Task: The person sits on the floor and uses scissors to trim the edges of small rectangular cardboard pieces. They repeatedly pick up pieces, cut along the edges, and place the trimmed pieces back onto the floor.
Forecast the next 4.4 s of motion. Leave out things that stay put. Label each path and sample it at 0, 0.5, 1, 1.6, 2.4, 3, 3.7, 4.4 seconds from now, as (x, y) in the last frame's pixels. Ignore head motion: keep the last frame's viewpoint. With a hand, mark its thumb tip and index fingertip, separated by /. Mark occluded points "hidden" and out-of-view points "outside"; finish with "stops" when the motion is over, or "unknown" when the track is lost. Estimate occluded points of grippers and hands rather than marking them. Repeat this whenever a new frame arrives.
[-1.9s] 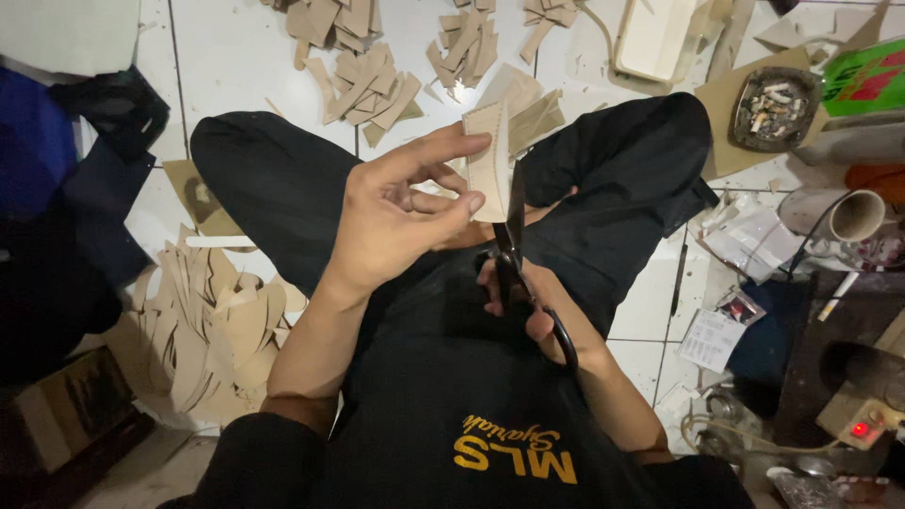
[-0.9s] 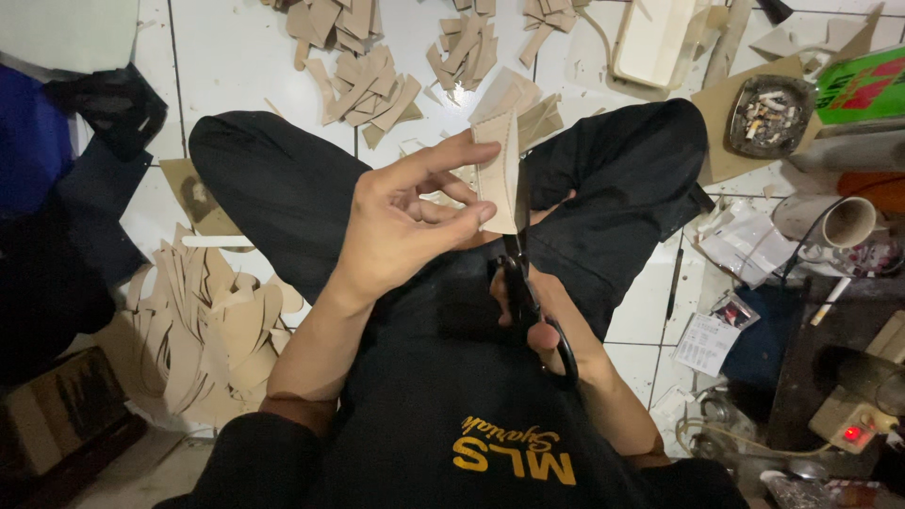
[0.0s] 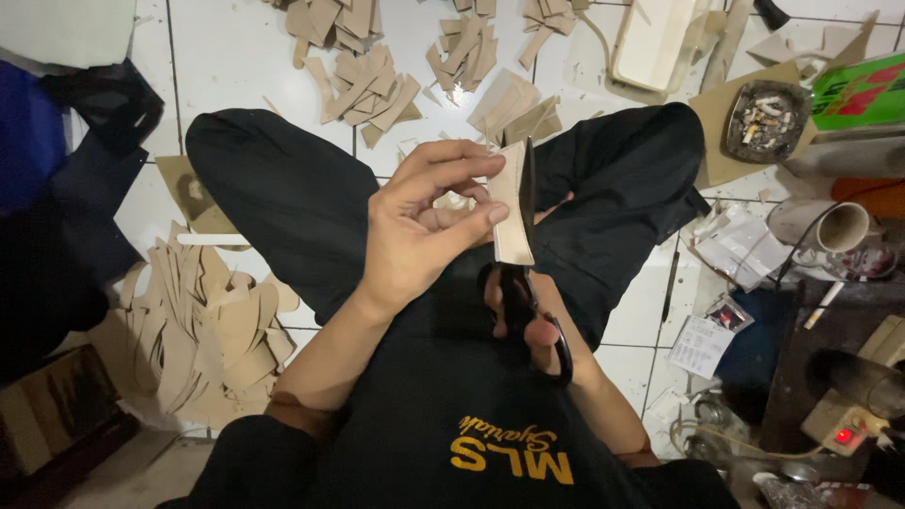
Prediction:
large black scissors: (523, 271) (542, 270) (549, 229) (608, 164) (507, 260) (506, 259) (508, 255) (588, 193)
small curved cardboard piece: (511, 202) (528, 234) (506, 218) (505, 209) (476, 170) (477, 168) (490, 190) (479, 150)
left hand: (503, 212)/(497, 167) (519, 238)/(519, 196) (503, 220)/(489, 177) (503, 238)/(495, 190) (489, 209)/(470, 148) (489, 209)/(463, 120) (494, 215)/(481, 147) (486, 132)/(490, 141)
right hand: (557, 342)/(496, 312) (550, 331)/(493, 245) (565, 293)/(501, 272) (537, 227)/(538, 198) (545, 338)/(464, 274) (531, 337)/(505, 313) (527, 324)/(501, 310) (597, 199)/(558, 221)

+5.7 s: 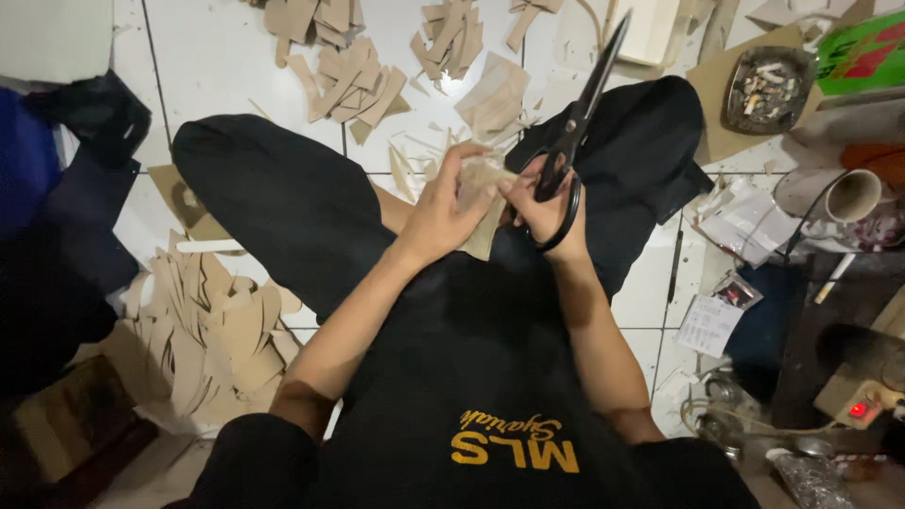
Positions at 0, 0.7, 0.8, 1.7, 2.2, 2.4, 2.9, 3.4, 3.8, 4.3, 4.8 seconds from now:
large black scissors: (566, 148) (588, 162) (575, 175) (501, 264) (507, 265) (511, 271) (506, 262) (507, 267) (521, 266) (532, 259) (524, 250)
cardboard piece with traced curves: (484, 195) (470, 191) (465, 172) (466, 142) (482, 159) (490, 165) (482, 168) (480, 189) (498, 211) (508, 235) (502, 240)
left hand: (492, 188)/(484, 150) (446, 190)/(434, 126) (469, 190)/(467, 161) (465, 195)/(448, 118) (478, 212)/(462, 139) (482, 217)/(472, 147) (482, 219)/(464, 138) (476, 198)/(460, 142) (491, 218)/(478, 163) (508, 236)/(498, 183) (506, 194)/(493, 191)
right hand: (498, 182)/(522, 174) (501, 208)/(527, 185) (506, 210)/(526, 190) (519, 329)/(473, 272) (545, 336)/(492, 304) (553, 340)/(475, 289) (537, 342)/(502, 318) (551, 340)/(482, 305) (549, 334)/(478, 295) (547, 335)/(486, 288) (511, 334)/(474, 296)

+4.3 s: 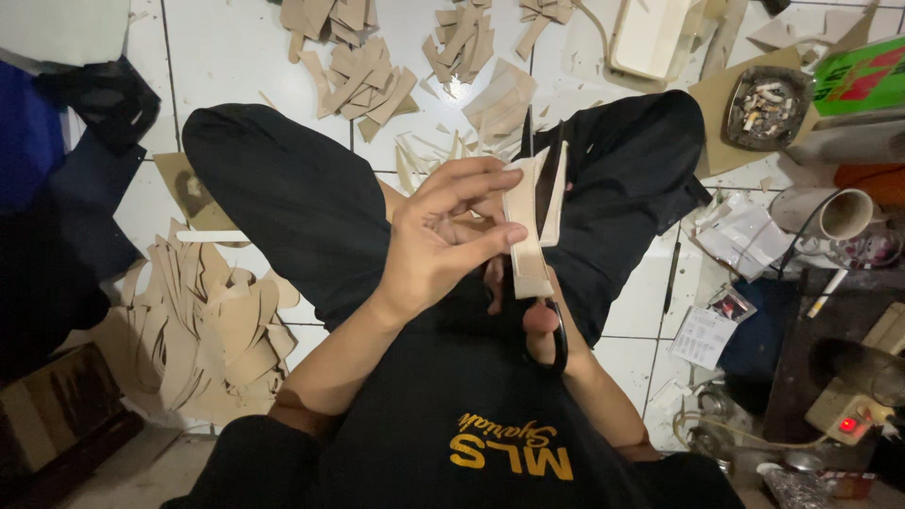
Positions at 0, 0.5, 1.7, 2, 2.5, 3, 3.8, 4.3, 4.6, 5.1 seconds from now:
large black scissors: (542, 254) (532, 248) (504, 256) (523, 240) (599, 160) (608, 166) (504, 255) (503, 251) (514, 253) (526, 247)
cardboard piece with traced curves: (526, 223) (516, 231) (462, 211) (445, 175) (471, 203) (496, 182) (467, 152) (467, 152) (492, 176) (508, 203)
left hand: (520, 231)/(513, 178) (519, 189)/(505, 187) (485, 224)/(480, 230) (465, 180)/(471, 170) (513, 253)/(505, 240) (499, 214)/(496, 173) (478, 198)/(468, 131) (466, 174)/(443, 103) (489, 199)/(477, 132) (504, 221)/(496, 149)
right hand: (556, 328)/(493, 284) (518, 328)/(479, 293) (537, 339)/(480, 281) (525, 301)/(514, 293) (519, 226)/(527, 203) (512, 227)/(539, 202) (539, 320)/(495, 294) (533, 325)/(506, 309) (543, 320)/(497, 298) (542, 319)/(494, 286)

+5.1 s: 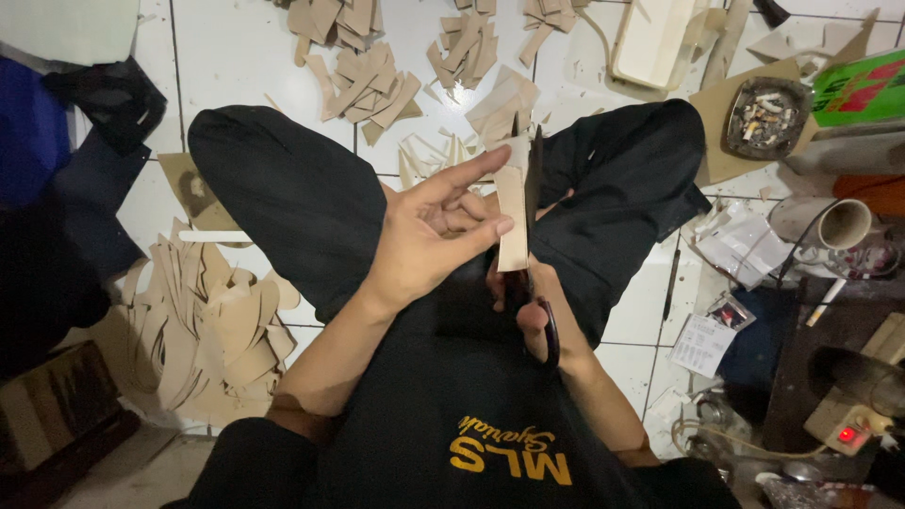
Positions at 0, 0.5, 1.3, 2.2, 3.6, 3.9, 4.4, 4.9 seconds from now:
large black scissors: (527, 252) (511, 258) (510, 250) (564, 211) (527, 239) (530, 239) (544, 231) (638, 168)
cardboard piece with traced curves: (511, 208) (486, 192) (496, 201) hidden hidden hidden hidden hidden
narrow cardboard strip: hidden hidden hidden hidden (484, 193) (488, 189) (469, 171) (526, 213)
left hand: (506, 225)/(499, 154) (483, 182)/(481, 171) (486, 205)/(490, 204) unknown
right hand: (543, 322)/(495, 290) (541, 336)/(490, 301) (541, 324)/(480, 260) (564, 218)/(540, 241) (557, 311)/(499, 257) (565, 317)/(504, 269) (546, 296)/(537, 292) (540, 222)/(563, 206)

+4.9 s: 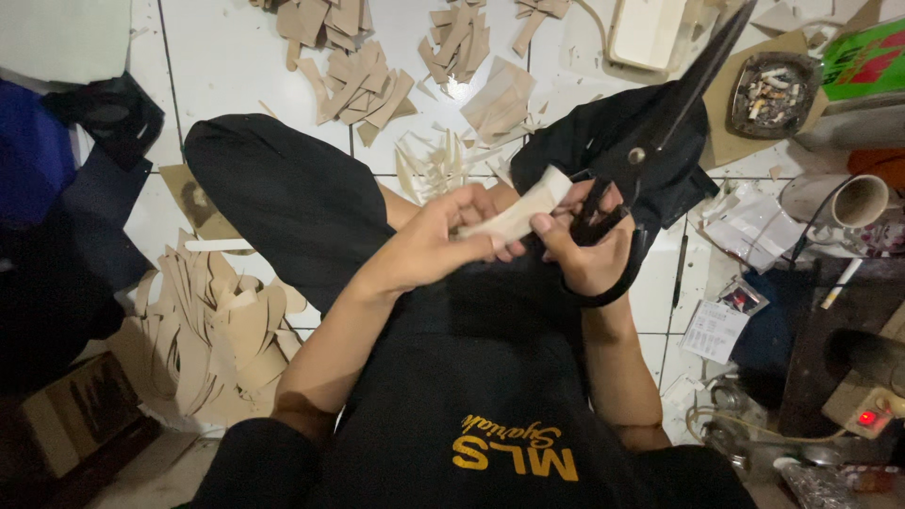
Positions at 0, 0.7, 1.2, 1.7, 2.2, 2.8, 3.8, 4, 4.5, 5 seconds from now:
large black scissors: (633, 158) (506, 248) (514, 245) (565, 198) (575, 170) (499, 248) (503, 248) (504, 247) (507, 246) (592, 167)
narrow cardboard strip: (520, 211) (473, 215) (478, 215) (493, 199) (478, 205) (450, 145) (464, 160) (473, 168) (481, 183) (494, 200)
left hand: (504, 238)/(502, 221) (482, 208)/(484, 200) (489, 212)/(488, 207) (499, 172)/(498, 169) (482, 186)/(450, 117) (459, 179)/(432, 117) (473, 190)/(448, 119) (472, 184)/(453, 120) (480, 198)/(465, 134) (500, 202)/(489, 188)
right hand: (536, 219)/(559, 201) (537, 328)/(484, 265) (550, 330)/(493, 277) (505, 264)/(514, 241) (496, 239)/(522, 218) (521, 316)/(467, 258) (530, 325)/(500, 305) (534, 321)/(494, 299) (529, 315)/(506, 299) (499, 228)/(531, 207)

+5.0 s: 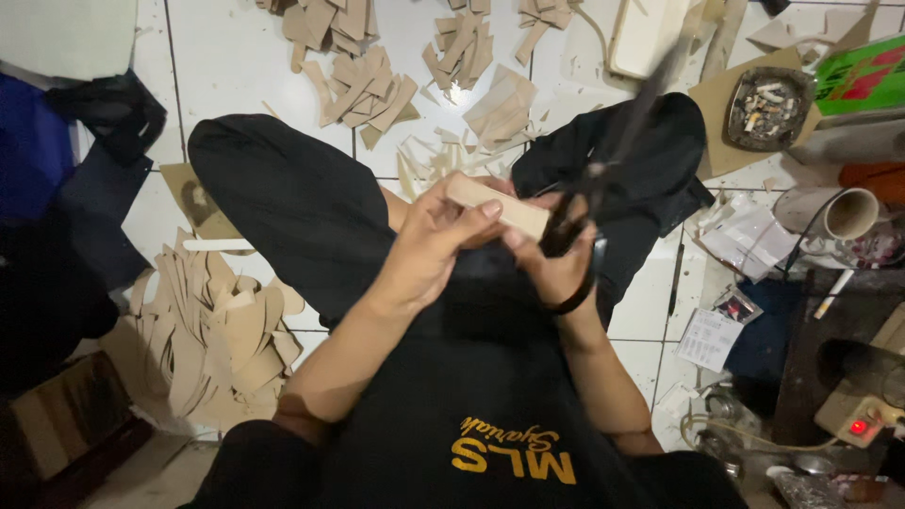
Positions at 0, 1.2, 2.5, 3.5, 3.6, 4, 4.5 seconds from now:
large black scissors: (594, 175) (512, 258) (513, 255) (518, 245) (518, 241) (566, 205) (569, 201)
narrow cardboard strip: (498, 205) (486, 161) (469, 155) (510, 198) (512, 193) (503, 144) hidden
left hand: (505, 207)/(494, 194) (482, 199)/(470, 136) (470, 171)/(450, 114) (511, 204)/(494, 159) (515, 199)/(498, 156) (499, 131)/(484, 120) (505, 118)/(490, 90)
right hand: (501, 234)/(533, 213) (546, 328)/(478, 267) (552, 336)/(512, 309) (521, 292)/(494, 286) (522, 280)/(496, 282) (575, 223)/(539, 246) (581, 216)/(542, 241)

